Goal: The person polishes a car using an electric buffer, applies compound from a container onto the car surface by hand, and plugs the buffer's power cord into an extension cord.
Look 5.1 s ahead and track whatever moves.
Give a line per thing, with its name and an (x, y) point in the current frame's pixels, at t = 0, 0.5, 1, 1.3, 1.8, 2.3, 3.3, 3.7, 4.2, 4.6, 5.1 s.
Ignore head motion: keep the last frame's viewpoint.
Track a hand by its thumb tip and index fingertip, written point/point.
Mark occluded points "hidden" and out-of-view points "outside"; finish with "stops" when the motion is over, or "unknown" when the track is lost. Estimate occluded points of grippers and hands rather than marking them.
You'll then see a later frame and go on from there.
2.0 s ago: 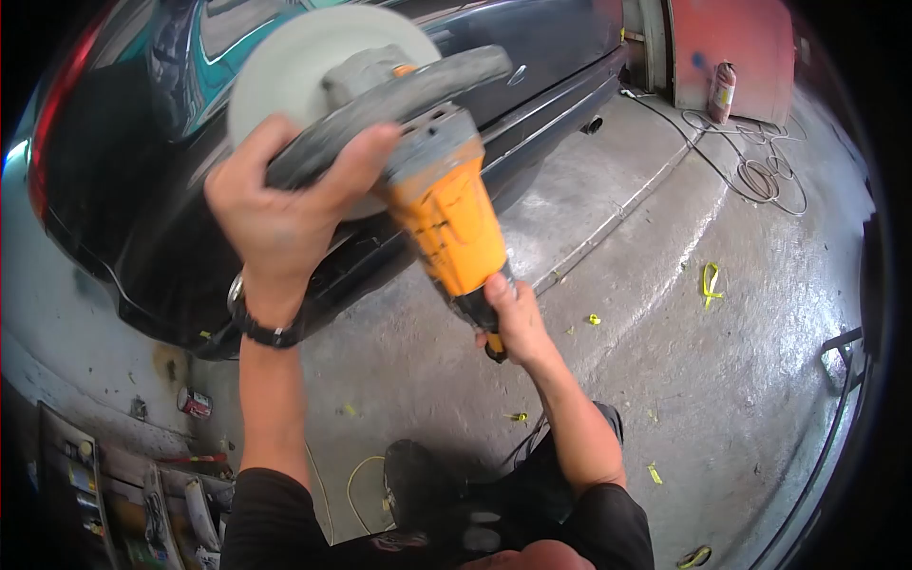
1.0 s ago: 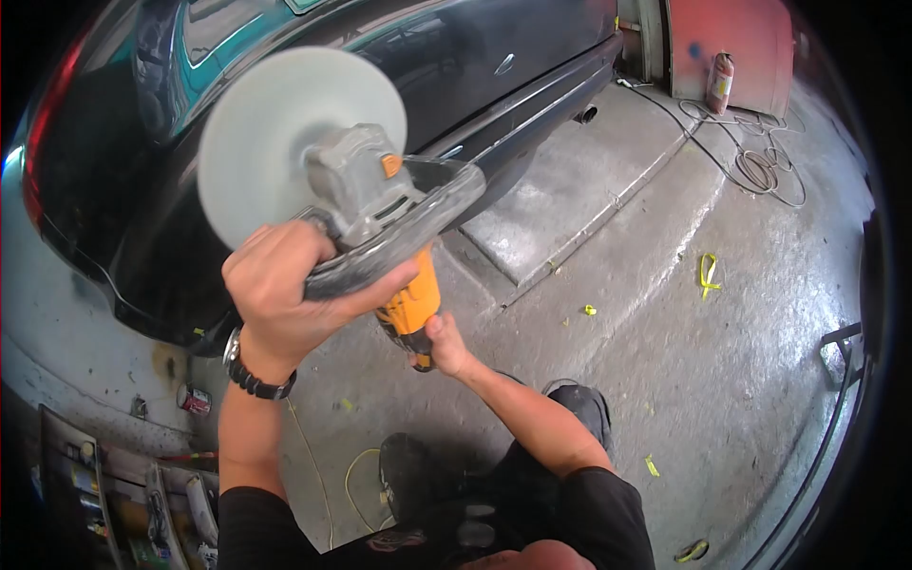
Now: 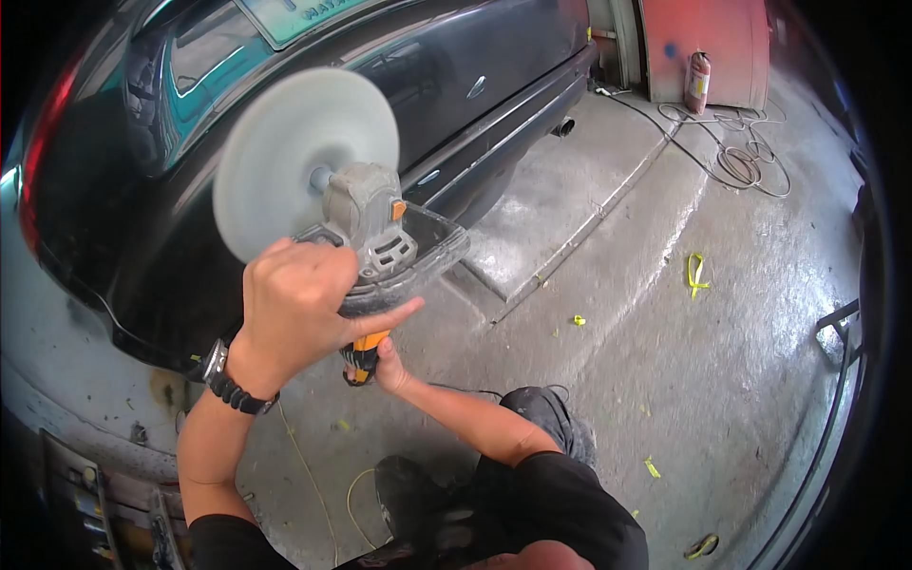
orange electric buffer with white pad: (353, 221) (441, 148) (375, 201) (292, 282) (232, 341) (372, 154) (210, 389) (296, 290) (424, 177) (340, 330) (175, 561)
left hand: (403, 297)/(335, 297) (526, 231)/(476, 203) (436, 283)/(377, 274) (314, 378)/(254, 385) (235, 432)/(196, 439) (404, 188)/(328, 200) (188, 472)/(191, 454) (286, 378)/(241, 382) (437, 221)/(368, 221) (343, 383)/(285, 379) (93, 510)/(125, 539)
right hand: (393, 343)/(346, 343) (440, 296)/(373, 300) (405, 334)/(354, 337) (351, 387)/(327, 380) (330, 407)/(338, 402) (494, 280)/(460, 294) (304, 420)/(327, 393) (413, 370)/(420, 368) (487, 306)/(467, 312) (456, 390)/(452, 406) outside

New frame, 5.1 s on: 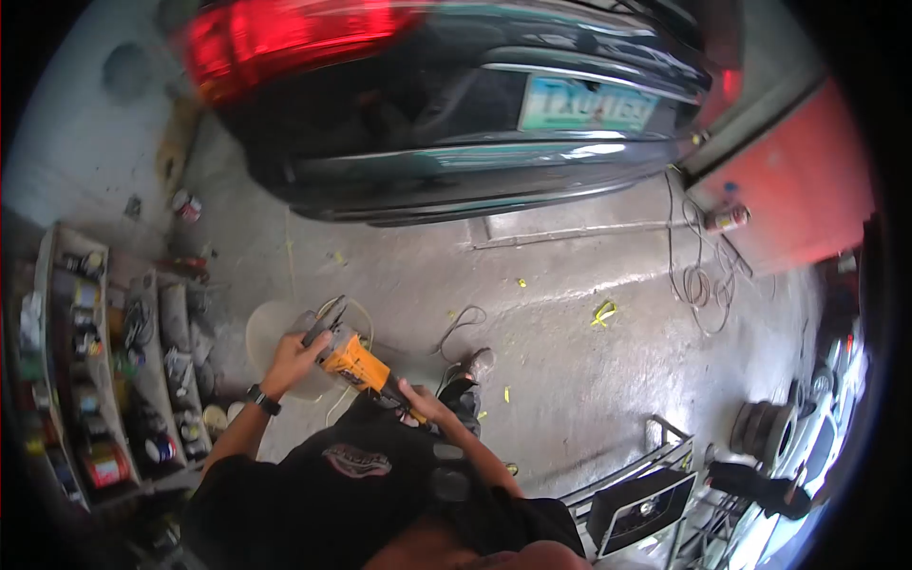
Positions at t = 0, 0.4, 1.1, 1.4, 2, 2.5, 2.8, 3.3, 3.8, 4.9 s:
orange electric buffer with white pad: (345, 356) (294, 417) (350, 473) outside outside (482, 432) (540, 470) (605, 526) (622, 528) (476, 480)
left hand: (329, 338)/(322, 349) (283, 397)/(287, 410) (332, 474)/(330, 475) unknown

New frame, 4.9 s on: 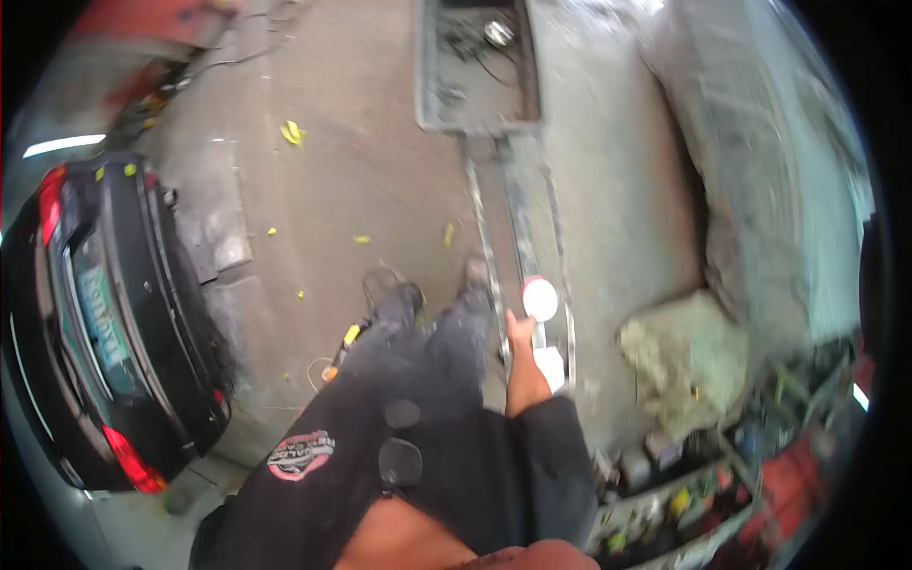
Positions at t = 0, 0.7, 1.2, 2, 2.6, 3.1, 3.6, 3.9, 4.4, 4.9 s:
orange electric buffer with white pad: (333, 368) (323, 387) (292, 385) (220, 389) (237, 375) (268, 422) (269, 457) (255, 431) (243, 395) (261, 403)
red and white compound tub: (539, 298) (523, 278) (290, 249) (196, 337) (223, 332) (239, 376) (234, 420) (252, 426) (273, 434) (291, 441)
left hand: (289, 407)/(299, 423) (299, 403)/(315, 416) (266, 387)/(277, 381) (191, 349)/(210, 342) (211, 345)/(233, 342) (232, 388)/(247, 382) (233, 439)/(246, 426) (249, 445)/(260, 433) (267, 450)/(269, 440) (282, 451)/(283, 439)
right hand: (505, 312)/(533, 313) (511, 295)/(517, 293) (302, 270)/(301, 264) (188, 335)/(188, 324) (205, 323)/(230, 314) (217, 396)/(221, 368) (197, 432)/(220, 426) (169, 406)/(190, 419) (126, 350)/(127, 346) (149, 372)/(144, 369)

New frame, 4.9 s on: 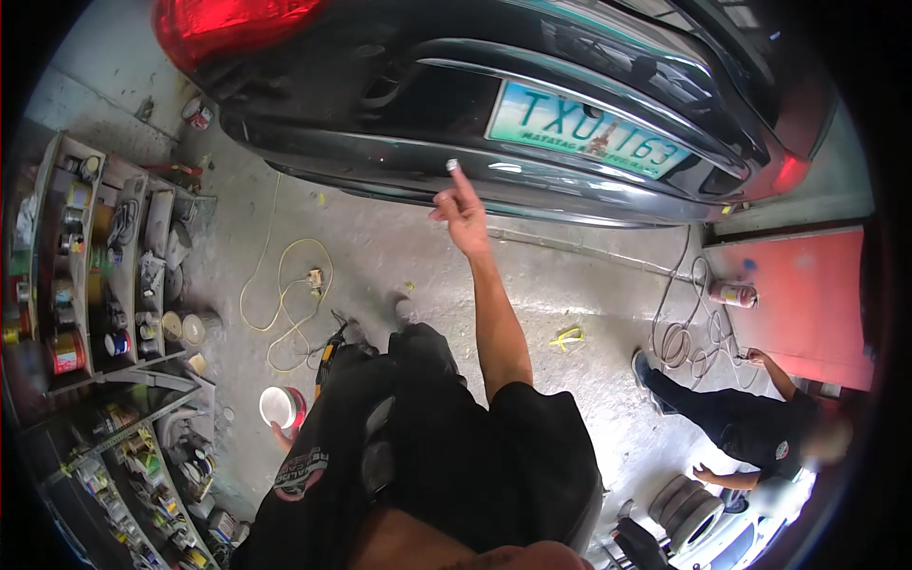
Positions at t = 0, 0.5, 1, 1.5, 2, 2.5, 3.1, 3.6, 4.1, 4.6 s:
orange electric buffer with white pad: (328, 363) (307, 365) (293, 382) (297, 402) (288, 408) (282, 405) (272, 402) (279, 391) (282, 376) (255, 370)
red and white compound tub: (282, 408) (268, 405) (267, 412) (273, 419) (265, 418) (257, 407) (244, 406) (249, 395) (247, 367) (297, 339)
left hand: (273, 412)/(289, 415) (259, 414)/(277, 413) (259, 424)/(279, 418) (266, 435)/(285, 426) (257, 434)/(277, 428) (247, 419)/(264, 416) (233, 417)/(257, 417) (233, 408)/(255, 404) (232, 378)/(254, 381) (279, 343)/(284, 353)
right hand: (441, 197)/(452, 169) (347, 193)/(356, 153) (278, 186)/(276, 142) (279, 186)/(268, 158) (306, 194)/(286, 172) (329, 204)/(346, 187) (269, 191)/(295, 171) (356, 187)/(378, 184) (315, 211)/(341, 187) (315, 365)/(305, 332)

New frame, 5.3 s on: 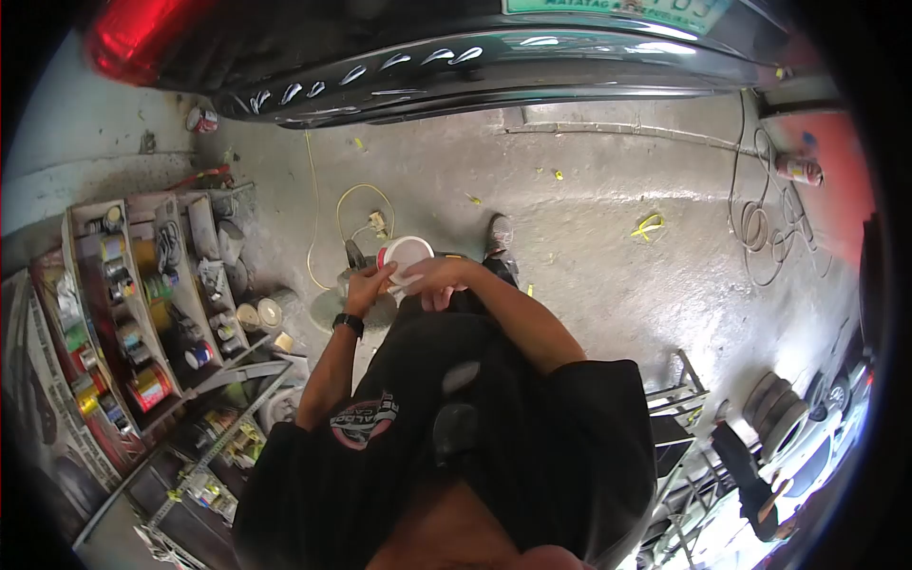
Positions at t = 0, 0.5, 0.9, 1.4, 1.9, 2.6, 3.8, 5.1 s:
orange electric buffer with white pad: (349, 285) (387, 293) (374, 318) (380, 310) (386, 306) (394, 300) (387, 304) (374, 334)
red and white compound tub: (408, 261) (358, 283) (337, 310) (342, 306) (347, 308) (356, 297) (343, 308) (349, 331)
left hand: (393, 264)/(391, 272) (340, 291)/(345, 306) (317, 319)/(333, 328) (322, 313)/(336, 321) (326, 310)/(340, 318) (334, 301)/(350, 309) (323, 314)/(337, 320) (335, 343)/(349, 346)
right hand: (408, 290)/(404, 275) (444, 129)/(455, 114) (434, 119)/(447, 106) (414, 116)/(440, 88) (448, 113)/(458, 99) (540, 100)/(551, 86) (481, 116)/(507, 101) (412, 132)/(440, 91)

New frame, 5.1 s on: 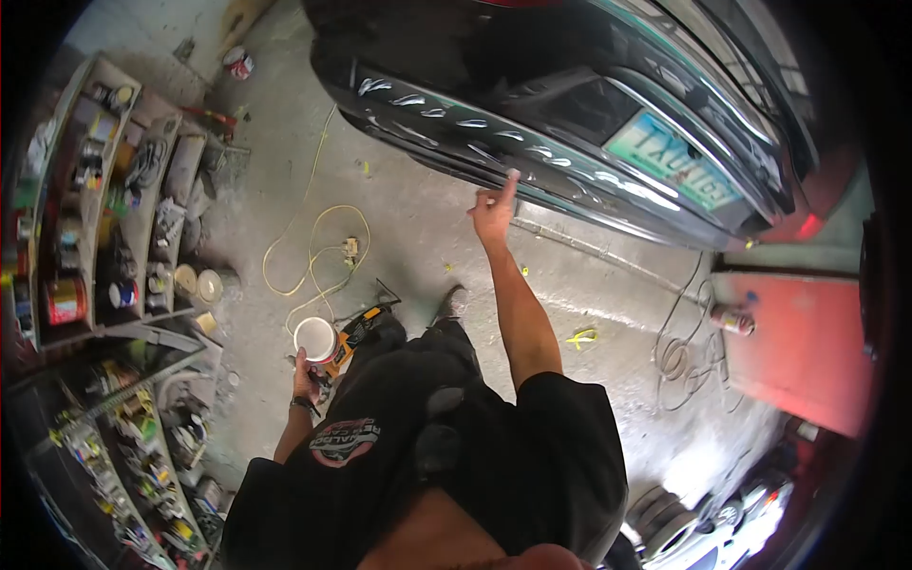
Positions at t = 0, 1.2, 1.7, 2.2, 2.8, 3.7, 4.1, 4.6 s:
orange electric buffer with white pad: (342, 353) (393, 325) (447, 317) (452, 315) (456, 319) (403, 343) (343, 334) (440, 395)
red and white compound tub: (318, 341) (344, 333) (383, 328) (388, 333) (394, 333) (378, 328) (413, 350) (476, 410)
left hand: (301, 348)/(310, 355) (336, 331)/(349, 337) (372, 332)/(382, 340) (385, 334)/(393, 342) (387, 332)/(395, 341) (365, 339)/(376, 346) (394, 346)/(387, 348) (435, 390)/(435, 379)
right hand: (480, 193)/(518, 174) (640, 227)/(653, 216) (623, 231)/(637, 227) (679, 235)/(697, 231) (637, 236)/(651, 240) (518, 265)/(542, 237) (422, 340)/(449, 310) (480, 425)/(504, 422)

